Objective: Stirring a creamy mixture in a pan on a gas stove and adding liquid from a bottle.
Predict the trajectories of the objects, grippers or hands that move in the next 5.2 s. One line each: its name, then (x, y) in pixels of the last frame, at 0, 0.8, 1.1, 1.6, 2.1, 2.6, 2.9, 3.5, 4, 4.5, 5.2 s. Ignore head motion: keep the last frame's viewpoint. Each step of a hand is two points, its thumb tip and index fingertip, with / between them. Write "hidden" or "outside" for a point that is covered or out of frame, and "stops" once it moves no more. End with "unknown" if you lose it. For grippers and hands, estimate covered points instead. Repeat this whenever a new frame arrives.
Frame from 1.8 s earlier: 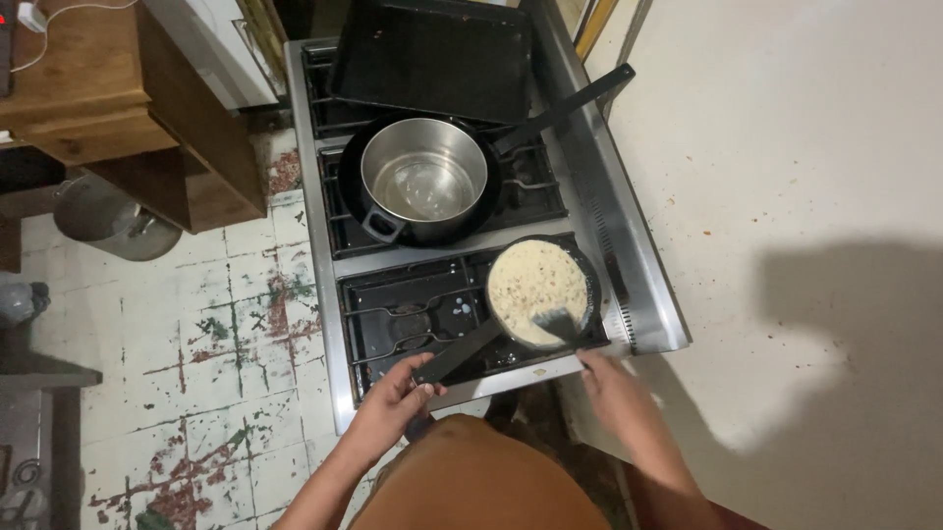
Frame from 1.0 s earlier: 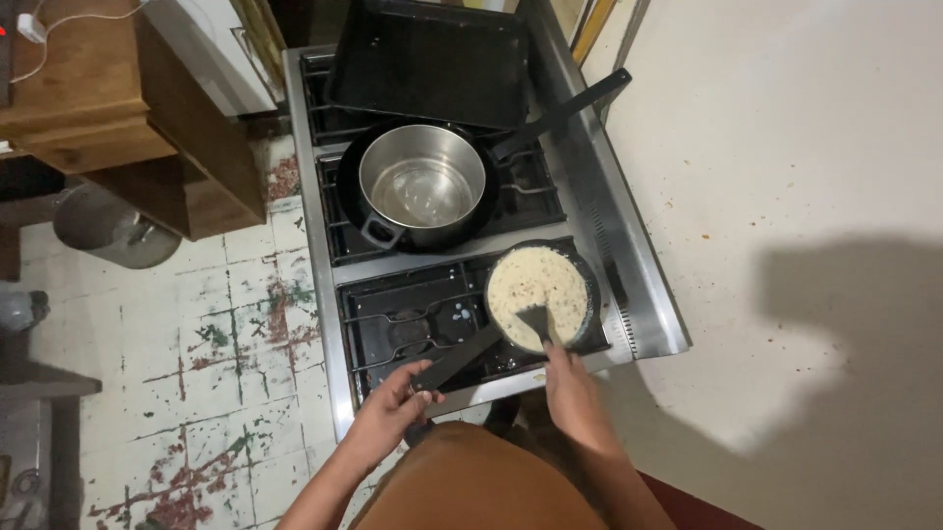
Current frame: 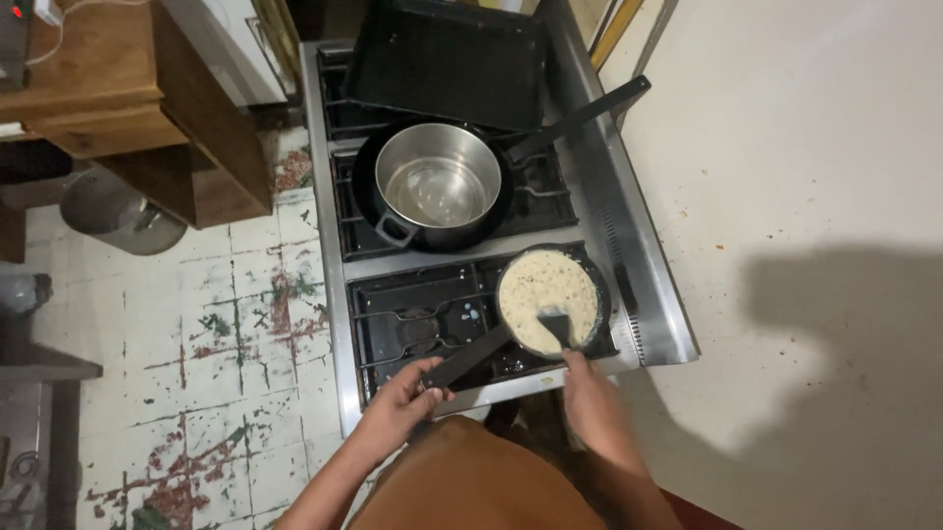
black plastic spatula: (561, 333) (569, 329) (561, 310) (577, 297) (563, 285) (553, 288) (561, 284) (547, 313) (565, 326) (582, 327) (558, 329)
right hand: (565, 371)/(566, 350) (577, 367)/(576, 347) (569, 349)/(568, 329) (594, 334)/(590, 319) (580, 318)/(572, 301) (574, 321)/(564, 302) (576, 315)/(574, 300) (577, 350)/(562, 330) (589, 364)/(579, 343) (599, 364)/(590, 347) (581, 369)/(572, 350)

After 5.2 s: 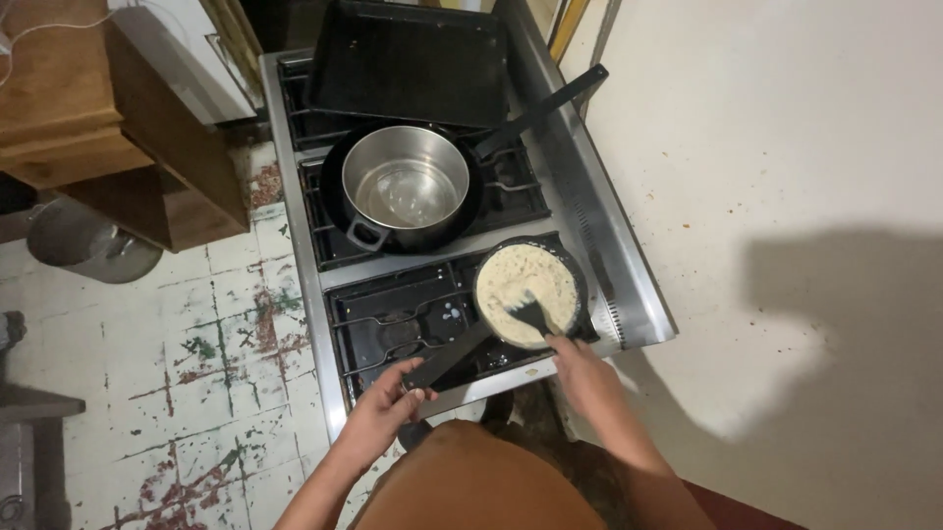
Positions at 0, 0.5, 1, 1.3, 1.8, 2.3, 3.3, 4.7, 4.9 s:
black plastic spatula: (536, 319) (580, 322) (560, 306) (575, 320) (559, 284) (559, 286) (557, 307) (546, 312) (577, 330)
right hand: (561, 357)/(552, 339) (604, 359)/(595, 342) (576, 344)/(572, 329) (603, 361)/(593, 342) (578, 324)/(574, 307) (580, 319)/(574, 303) (577, 343)/(568, 325) (568, 349)/(562, 328) (599, 369)/(591, 348)

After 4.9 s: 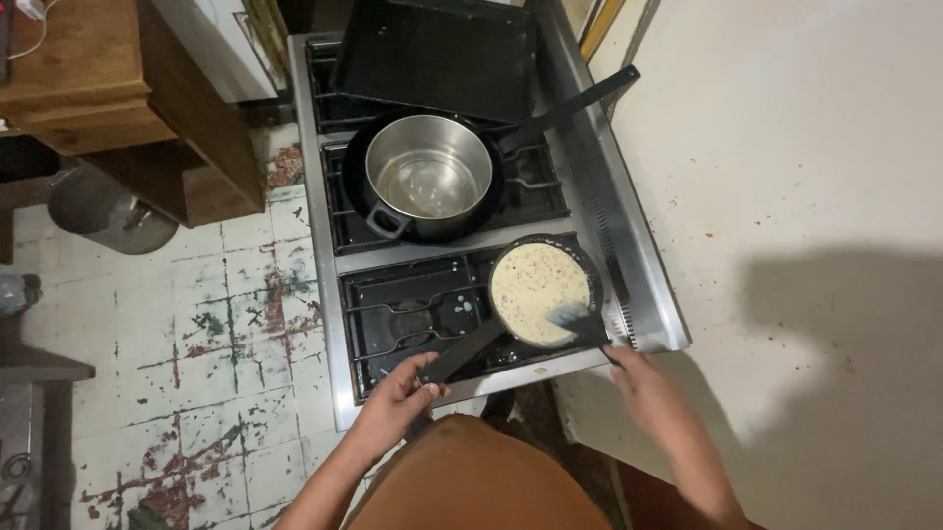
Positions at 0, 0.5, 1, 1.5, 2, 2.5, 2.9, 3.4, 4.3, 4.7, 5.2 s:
black plastic spatula: (591, 330) (574, 337) (562, 320) (578, 328) (586, 328) (595, 328) (598, 337) (602, 343) (602, 339) (601, 339) (602, 322)
left hand: (434, 388)/(436, 356) (436, 387)/(437, 355) (436, 389)/(436, 355) (436, 388)/(435, 355) (350, 365)/(362, 357) (338, 362)/(335, 360) (334, 350)/(341, 355) (336, 348)/(339, 356) (337, 353)/(344, 354) (326, 358)/(323, 353) (367, 373)/(374, 363)
right hand: (611, 370)/(603, 349) (591, 381)/(584, 359) (584, 361)/(578, 342) (592, 370)/(589, 350) (607, 376)/(604, 353) (618, 377)/(614, 357) (618, 395)/(624, 368) (616, 404)/(619, 385) (617, 400)/(622, 379) (615, 395)/(618, 376) (613, 377)/(618, 352)

